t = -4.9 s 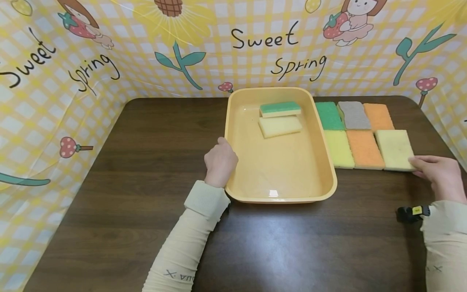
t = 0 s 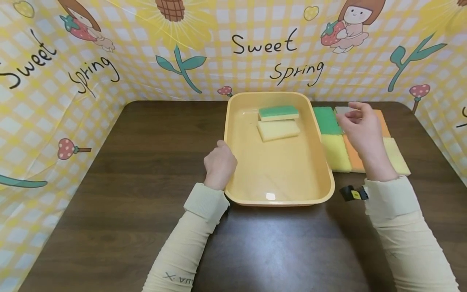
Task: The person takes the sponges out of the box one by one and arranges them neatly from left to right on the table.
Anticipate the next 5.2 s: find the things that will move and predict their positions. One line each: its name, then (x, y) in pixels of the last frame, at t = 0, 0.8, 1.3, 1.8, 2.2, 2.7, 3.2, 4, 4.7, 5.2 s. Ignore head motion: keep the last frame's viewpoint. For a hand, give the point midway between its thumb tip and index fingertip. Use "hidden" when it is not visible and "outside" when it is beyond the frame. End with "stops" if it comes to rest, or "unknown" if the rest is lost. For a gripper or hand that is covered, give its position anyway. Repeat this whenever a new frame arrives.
right hand: (334, 108) (288, 104) (279, 109) (276, 114) (280, 115) (282, 116) (280, 114) stops

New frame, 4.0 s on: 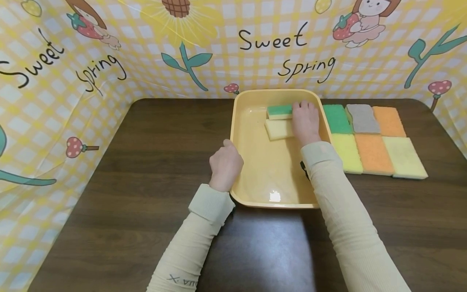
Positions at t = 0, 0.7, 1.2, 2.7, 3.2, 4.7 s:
right hand: (289, 112) (288, 111) (287, 112) (278, 116) (278, 119) (293, 121)

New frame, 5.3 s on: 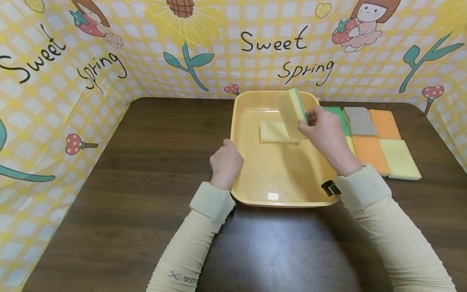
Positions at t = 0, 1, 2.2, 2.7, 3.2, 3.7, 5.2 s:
yellow sponge with green scouring pad: (293, 113) (334, 111) (387, 146) (375, 164) (359, 176) (354, 190) (354, 196)
right hand: (294, 121) (337, 119) (392, 154) (378, 171) (365, 183) (359, 195) (358, 199)

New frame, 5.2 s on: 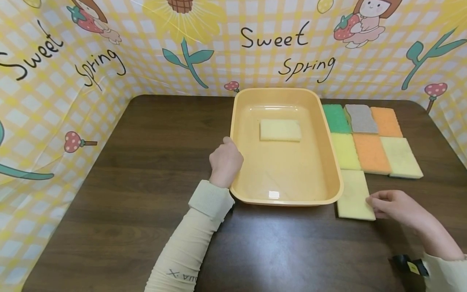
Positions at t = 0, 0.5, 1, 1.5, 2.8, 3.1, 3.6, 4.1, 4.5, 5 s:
yellow sponge with green scouring pad: (355, 195) (354, 194) (354, 193) (354, 193) (360, 183) stops
right hand: (359, 198) (358, 197) (358, 197) (359, 197) (359, 179) (350, 164) (319, 141) (293, 125) (279, 125) (272, 132)

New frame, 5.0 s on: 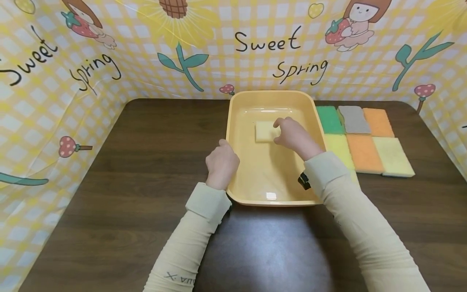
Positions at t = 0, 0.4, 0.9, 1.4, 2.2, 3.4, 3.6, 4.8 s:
yellow sponge with yellow scouring pad: (272, 131) (272, 131) (273, 132) (274, 133) (273, 128) (277, 119) stops
right hand: (267, 133) (269, 134) (269, 136) (271, 137) (271, 132) (272, 123) (274, 122) (278, 113)

